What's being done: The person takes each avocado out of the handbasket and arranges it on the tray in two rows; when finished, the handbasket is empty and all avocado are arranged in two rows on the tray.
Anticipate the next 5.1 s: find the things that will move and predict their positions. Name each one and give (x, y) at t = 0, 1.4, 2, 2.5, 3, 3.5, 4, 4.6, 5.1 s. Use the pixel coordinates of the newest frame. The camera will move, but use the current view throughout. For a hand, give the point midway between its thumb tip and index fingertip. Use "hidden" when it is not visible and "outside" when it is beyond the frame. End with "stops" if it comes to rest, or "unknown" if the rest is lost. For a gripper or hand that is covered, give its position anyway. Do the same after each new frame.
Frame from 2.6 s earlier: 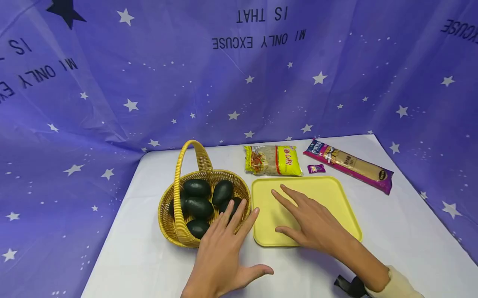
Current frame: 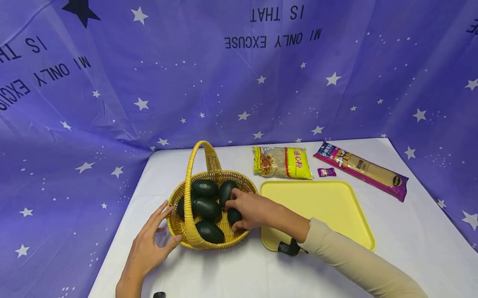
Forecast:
dark green avocado: (237, 217) (244, 199) (264, 188) (272, 188) (272, 194) (272, 198) (271, 197) (271, 196) (271, 193)
right hand: (228, 223) (235, 204) (256, 193) (264, 193) (265, 198) (265, 204) (265, 203) (264, 195) (255, 193)

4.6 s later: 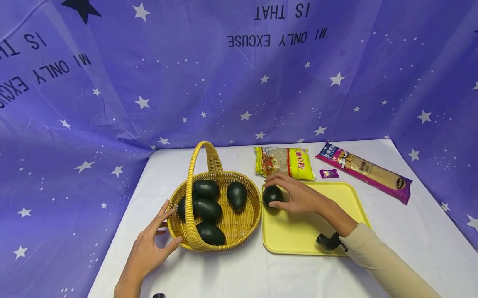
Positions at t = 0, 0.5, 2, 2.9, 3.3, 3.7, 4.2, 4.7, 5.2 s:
dark green avocado: (236, 195) (236, 195) (238, 196) (234, 200) (234, 197) (234, 193) (239, 188) (248, 184) (258, 181)
right hand: (266, 197) (257, 194) (230, 202) (228, 207) (227, 207) (228, 201) (233, 197) (243, 192) (253, 188)

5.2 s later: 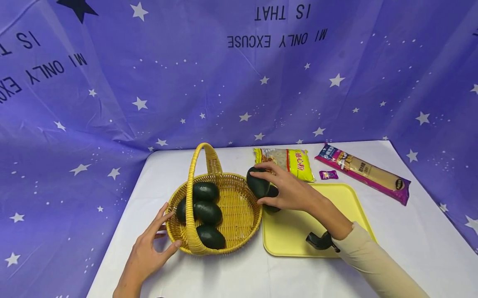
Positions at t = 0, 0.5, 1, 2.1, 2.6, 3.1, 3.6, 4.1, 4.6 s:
dark green avocado: (258, 183) (272, 182) (283, 184) (322, 190) (333, 191) (340, 193) (346, 193) stops
right hand: (253, 190) (267, 188) (280, 191) (317, 195) (328, 196) (334, 198) (340, 198) stops

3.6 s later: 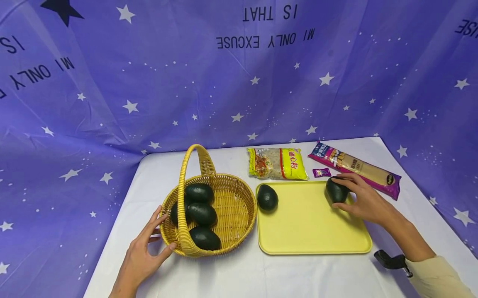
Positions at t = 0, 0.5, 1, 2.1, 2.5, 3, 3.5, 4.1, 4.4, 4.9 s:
right hand: (333, 195) (335, 195) (336, 194) (337, 189) (326, 186) (305, 193) (283, 195) (261, 200) (251, 202) (236, 207)

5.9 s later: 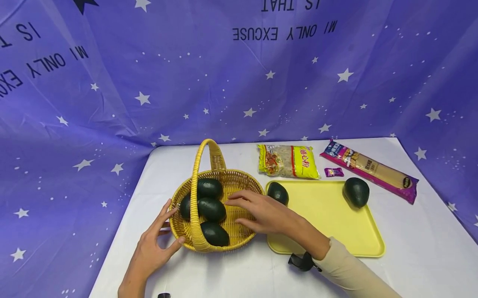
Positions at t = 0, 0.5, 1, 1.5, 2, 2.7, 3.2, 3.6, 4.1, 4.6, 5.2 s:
dark green avocado: (211, 209) (211, 209) (211, 208) (212, 210) (212, 209) (214, 210) (218, 209) (223, 206) (234, 202) (241, 200) (251, 197)
right hand: (228, 214) (218, 215) (210, 215) (207, 214) (207, 214) (209, 215) (212, 214) (218, 209) (229, 205) (236, 204) (247, 200)

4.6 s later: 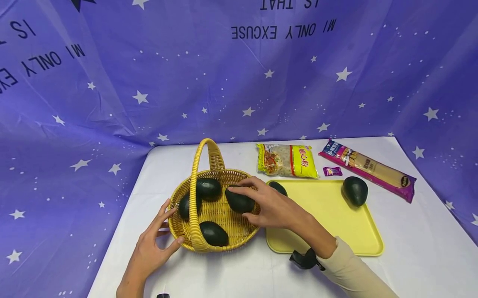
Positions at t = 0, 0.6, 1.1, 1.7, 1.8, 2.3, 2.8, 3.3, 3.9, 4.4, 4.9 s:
dark green avocado: (240, 199) (250, 197) (262, 197) (274, 202) (275, 203) (279, 207) (282, 214) (284, 222) (281, 230) stops
right hand: (235, 203) (246, 200) (257, 200) (270, 205) (271, 206) (275, 211) (278, 216) (280, 224) (277, 231) stops

